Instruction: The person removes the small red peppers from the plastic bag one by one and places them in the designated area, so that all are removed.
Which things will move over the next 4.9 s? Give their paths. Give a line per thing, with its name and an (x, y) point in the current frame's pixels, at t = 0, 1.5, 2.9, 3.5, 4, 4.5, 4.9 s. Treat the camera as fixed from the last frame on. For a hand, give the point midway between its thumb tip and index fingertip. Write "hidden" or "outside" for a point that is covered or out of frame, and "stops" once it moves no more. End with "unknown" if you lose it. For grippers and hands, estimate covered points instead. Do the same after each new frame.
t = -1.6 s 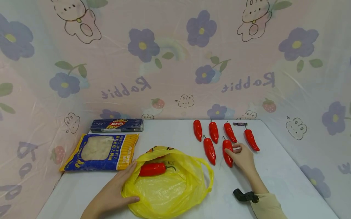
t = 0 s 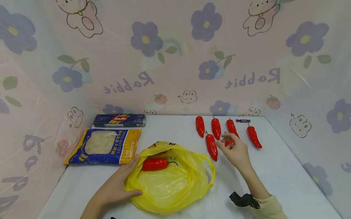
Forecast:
small red pepper: (154, 164) (153, 165) (160, 168) (160, 172) (159, 169) (157, 170) (155, 171)
right hand: (221, 141) (152, 170) (164, 165) (159, 166) (162, 162) (160, 163) (156, 161)

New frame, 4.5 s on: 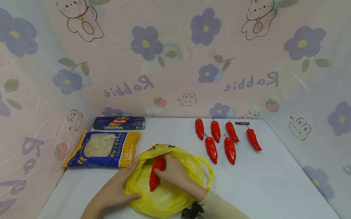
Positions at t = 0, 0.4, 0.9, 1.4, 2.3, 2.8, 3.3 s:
small red pepper: (156, 173) (154, 174) (157, 177) (161, 178) (193, 168) (225, 152) (247, 151)
right hand: (159, 165) (156, 164) (156, 170) (160, 174) (193, 161) (227, 145) (252, 147)

